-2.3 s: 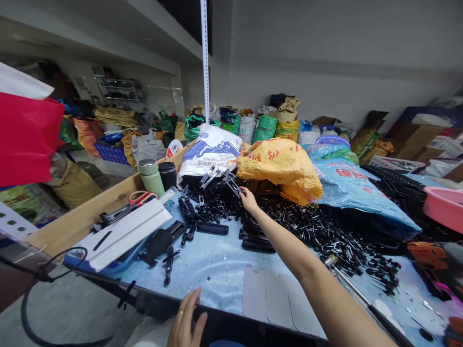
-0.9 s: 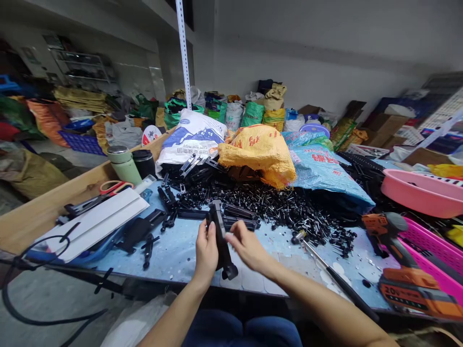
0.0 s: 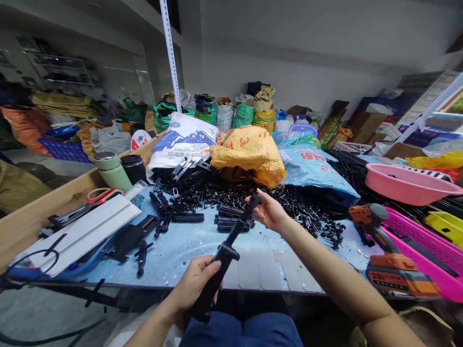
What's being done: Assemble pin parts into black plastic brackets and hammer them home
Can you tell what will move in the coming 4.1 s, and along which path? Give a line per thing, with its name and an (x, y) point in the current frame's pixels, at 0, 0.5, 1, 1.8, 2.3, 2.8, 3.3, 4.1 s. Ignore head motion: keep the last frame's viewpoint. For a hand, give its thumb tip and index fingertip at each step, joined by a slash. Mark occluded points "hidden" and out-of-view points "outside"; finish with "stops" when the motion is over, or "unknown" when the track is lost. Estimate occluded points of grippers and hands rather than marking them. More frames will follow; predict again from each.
black folding plastic bracket: (227, 253) (226, 231) (228, 237) (228, 238) (232, 235) (230, 238) (235, 234) (235, 257)
left hand: (219, 259)/(219, 273) (225, 239)/(229, 250) (229, 235)/(233, 249) (232, 233)/(235, 248) (233, 234)/(235, 247) (227, 232)/(236, 247) (236, 233)/(238, 246) (224, 257)/(220, 265)
right hand: (253, 194)/(247, 213) (236, 224)/(236, 241) (236, 232)/(239, 240) (240, 229)/(239, 237) (240, 220)/(241, 241) (238, 235)/(242, 234) (240, 220)/(246, 238) (254, 266)/(263, 251)

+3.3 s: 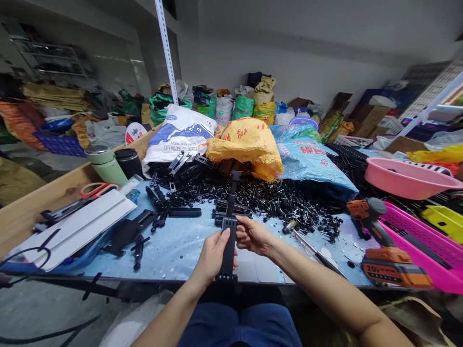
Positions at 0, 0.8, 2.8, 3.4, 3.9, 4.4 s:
black folding plastic bracket: (230, 229) (231, 251) hidden hidden hidden hidden
black folding plastic bracket: hidden hidden (197, 171) (213, 230) (221, 250) (179, 250)
left hand: (231, 228)/(233, 241) (219, 252)/(215, 260) (176, 257)/(178, 247) (207, 206)/(202, 211) (228, 221)/(226, 221) (165, 211)/(167, 216)
right hand: (236, 215)/(242, 233) (250, 260)/(259, 245) (206, 181)/(208, 174) (229, 218)/(224, 224) (228, 208)/(226, 217) (218, 247)/(220, 249)

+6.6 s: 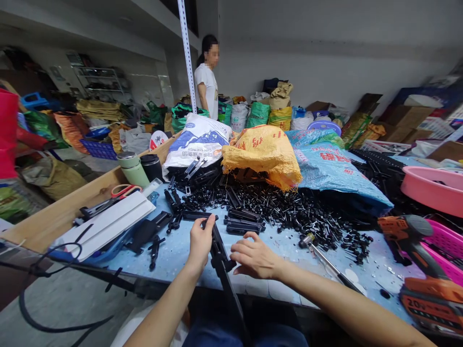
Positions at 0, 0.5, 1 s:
right hand: (232, 270)/(231, 261) (228, 252)/(236, 265) (234, 262)/(238, 264)

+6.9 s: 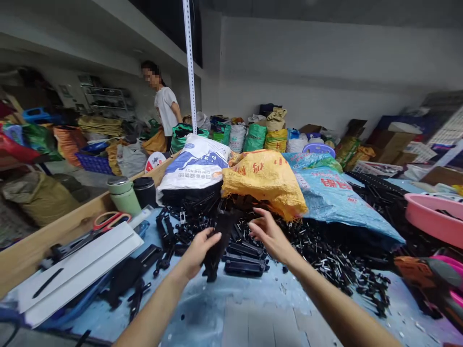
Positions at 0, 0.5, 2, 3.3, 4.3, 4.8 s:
black folding plastic bracket: (219, 241) (223, 308) (225, 341) outside outside (226, 346)
left hand: (220, 232)/(220, 232) (223, 266)/(219, 279) (217, 267)/(215, 279) (219, 273)/(220, 288) (211, 272)/(215, 283) (216, 271)/(216, 282)
right hand: (254, 220)/(253, 208) (236, 262)/(238, 259) (234, 331)/(234, 327) outside/(230, 334) (234, 330)/(234, 323) (233, 331)/(239, 332)

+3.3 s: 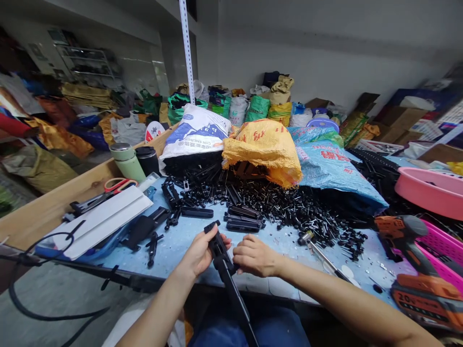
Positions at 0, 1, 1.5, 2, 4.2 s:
left hand: (220, 225)/(222, 235) (214, 225)/(217, 232) (218, 223)/(218, 232) (218, 220)/(215, 225) unknown
right hand: (235, 276)/(230, 266) (233, 262)/(233, 260) (233, 263)/(237, 265) (238, 266)/(239, 265) (189, 198)/(187, 200)

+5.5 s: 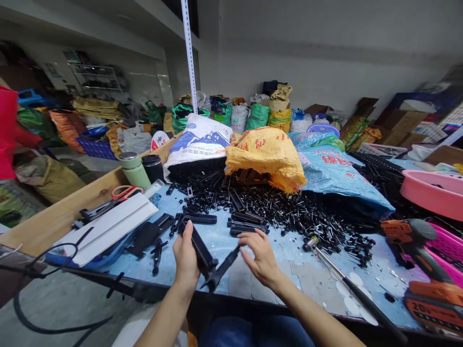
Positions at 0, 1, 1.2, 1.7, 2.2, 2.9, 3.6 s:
black folding plastic bracket: (207, 260) (215, 247) (226, 268) (230, 278) (229, 280) (225, 284) (229, 285)
left hand: (188, 220)/(194, 228) (197, 227)/(196, 233) (203, 224)/(205, 229) (211, 223)/(212, 233) (218, 226)/(217, 238) (220, 228)/(217, 243) (221, 228)/(218, 244)
right hand: (238, 254)/(235, 253) (233, 256)/(234, 256) (234, 254)/(240, 269) (236, 263)/(234, 260) (234, 269)/(236, 278) (232, 284)/(238, 281) (236, 286)/(235, 274)

